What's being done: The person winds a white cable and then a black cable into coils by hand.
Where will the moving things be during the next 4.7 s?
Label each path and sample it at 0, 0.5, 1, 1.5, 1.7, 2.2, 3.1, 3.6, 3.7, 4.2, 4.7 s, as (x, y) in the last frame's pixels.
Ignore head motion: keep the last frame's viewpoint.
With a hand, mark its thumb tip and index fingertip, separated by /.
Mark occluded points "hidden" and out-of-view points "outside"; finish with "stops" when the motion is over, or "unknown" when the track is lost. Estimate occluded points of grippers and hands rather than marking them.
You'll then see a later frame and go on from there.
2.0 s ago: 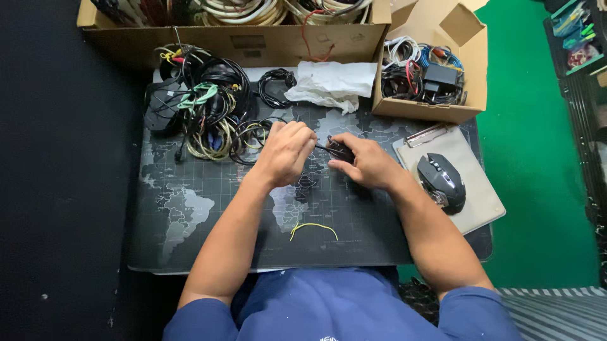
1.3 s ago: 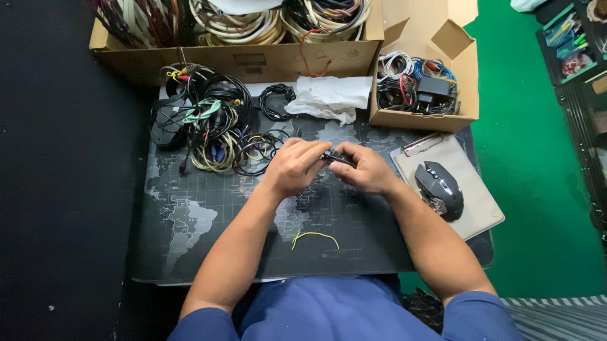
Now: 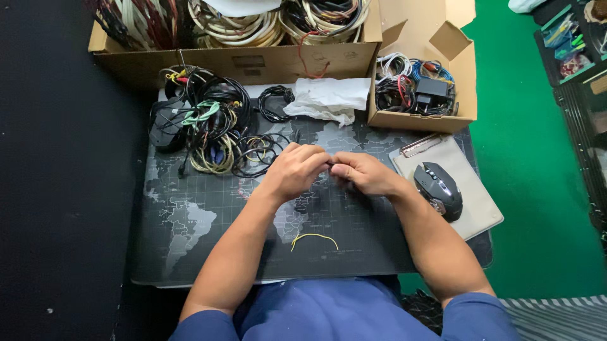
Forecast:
black cable: (331, 166) (339, 171) (333, 158) (337, 150) (328, 162) (338, 167) (347, 157) (366, 146) (369, 145) (372, 146) (378, 141)
left hand: (325, 168)/(327, 158) (328, 174)/(328, 165) (317, 159)/(319, 149) (310, 154)/(308, 153) (308, 157)/(306, 159) (321, 158)/(325, 156) (329, 159)/(327, 151) (338, 161)/(338, 149) (339, 160)/(337, 149) (346, 170)/(348, 174) (352, 173)/(358, 186)
right hand: (334, 168)/(334, 175) (336, 181)/(332, 172) (338, 168)/(332, 164) (338, 165)/(338, 153) (336, 178)/(330, 167) (356, 176)/(343, 176) (367, 154)/(352, 155) (392, 144)/(377, 140) (397, 142)/(381, 138) (394, 141)/(379, 135) (382, 155)/(380, 139)

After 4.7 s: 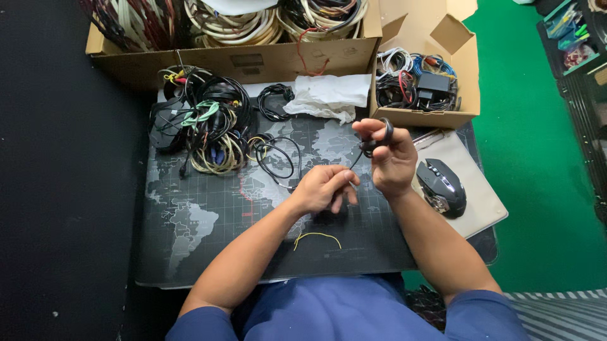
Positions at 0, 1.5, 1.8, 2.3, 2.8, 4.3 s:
black cable: (376, 140) (352, 136) (335, 145) (327, 149) (324, 143) (365, 149)
left hand: (350, 172)/(357, 185) (331, 170)/(332, 171) (317, 160)/(315, 156) (275, 136)/(278, 125) (326, 163)/(332, 139) (317, 148)/(323, 140)
right hand: (379, 154)/(377, 138) (340, 154)/(347, 141) (326, 164)/(334, 150) (326, 166)/(334, 159) (339, 156)/(335, 153) (402, 154)/(383, 162)

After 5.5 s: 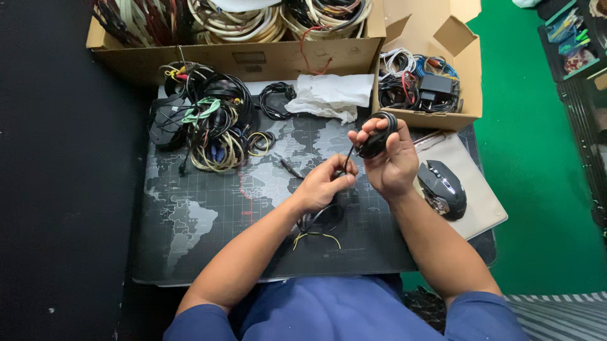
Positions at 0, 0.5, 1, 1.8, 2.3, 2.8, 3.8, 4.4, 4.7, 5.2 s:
black cable: (374, 142) (377, 136) (364, 139) (333, 151) (328, 160) (341, 145) (357, 148) (395, 135) (383, 138) (387, 127)
left hand: (354, 178)/(354, 171) (350, 176)/(359, 171) (340, 172)/(341, 165) (304, 148)/(311, 142) (279, 129)/(288, 113) (272, 128)/(256, 103) (322, 154)/(324, 145) (333, 177)/(340, 166) (347, 203)/(363, 192) (341, 210)/(360, 203)
right hand: (399, 138)/(383, 127) (390, 142)/(384, 127) (347, 151)/(357, 138) (332, 168)/(337, 155) (326, 179)/(335, 169) (341, 153)/(343, 162) (388, 140)/(379, 151) (437, 122)/(416, 128) (405, 138)/(392, 130) (381, 147)/(389, 113)

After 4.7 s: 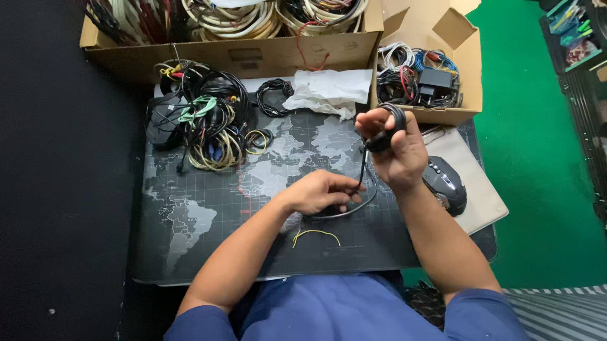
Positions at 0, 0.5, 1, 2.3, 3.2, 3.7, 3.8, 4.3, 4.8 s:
black cable: (382, 135) (386, 125) (366, 133) (323, 174) (350, 160) (348, 155) (342, 156) (332, 165) (331, 164)
left hand: (346, 201)/(362, 190) (340, 209)/(359, 201) (329, 201)/(348, 206) (318, 149)/(322, 137) (307, 134)/(293, 133) (305, 142)/(302, 120) (313, 153)/(312, 122) (318, 156)/(329, 140) (309, 147)/(311, 138)
right hand: (404, 135)/(391, 127) (380, 144)/(388, 110) (346, 157)/(360, 123) (333, 193)/(324, 185) (368, 164)/(349, 159) (361, 160)/(343, 155) (353, 163)/(336, 158) (343, 178)/(329, 176) (338, 171)/(326, 167)

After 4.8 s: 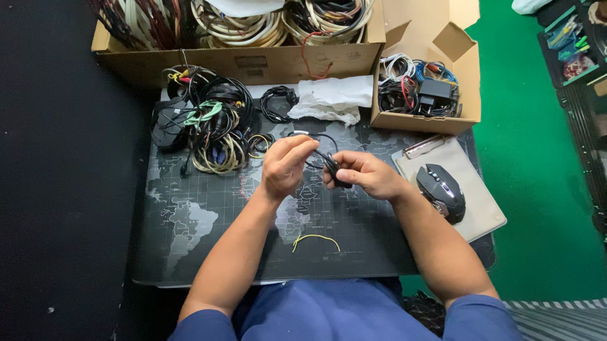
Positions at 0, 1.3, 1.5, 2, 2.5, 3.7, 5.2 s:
black cable: (333, 168) (350, 162) (378, 143) (412, 122) (406, 118) (358, 137) (333, 181)
left hand: (311, 151)/(314, 142) (331, 165)/(338, 152) (340, 172)/(346, 157) (339, 166)/(338, 156) (329, 160)/(330, 151) (310, 156)/(307, 146) (317, 153)/(315, 165)
right hand: (340, 175)/(327, 172) (368, 166)/(350, 156) (397, 146)/(382, 131) (433, 121)/(430, 106) (393, 128)/(409, 106) (337, 158)/(348, 132) (354, 197)/(331, 188)

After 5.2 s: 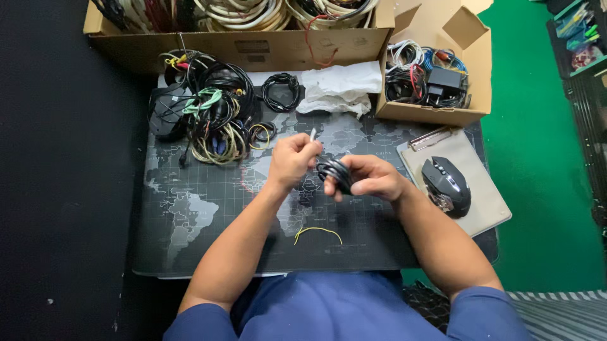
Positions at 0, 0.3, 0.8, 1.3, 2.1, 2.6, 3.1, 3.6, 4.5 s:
black cable: (336, 173) (347, 165) (365, 141) (370, 127) (359, 131) (352, 134) (348, 132) (348, 133) (344, 130)
left hand: (319, 144)/(317, 156) (327, 153)/(323, 148) (338, 158)/(344, 155) (347, 167)/(346, 146) (347, 169)/(347, 158) (345, 161)/(339, 151) (340, 156)/(332, 142) (346, 160)/(341, 134) (340, 159)/(338, 132)
right hand: (357, 190)/(334, 180) (370, 178)/(350, 165) (388, 149)/(372, 131) (372, 131)/(371, 113) (357, 140)/(354, 122) (352, 143)/(346, 125) (343, 152)/(340, 120) (350, 148)/(344, 125) (342, 150)/(337, 120)

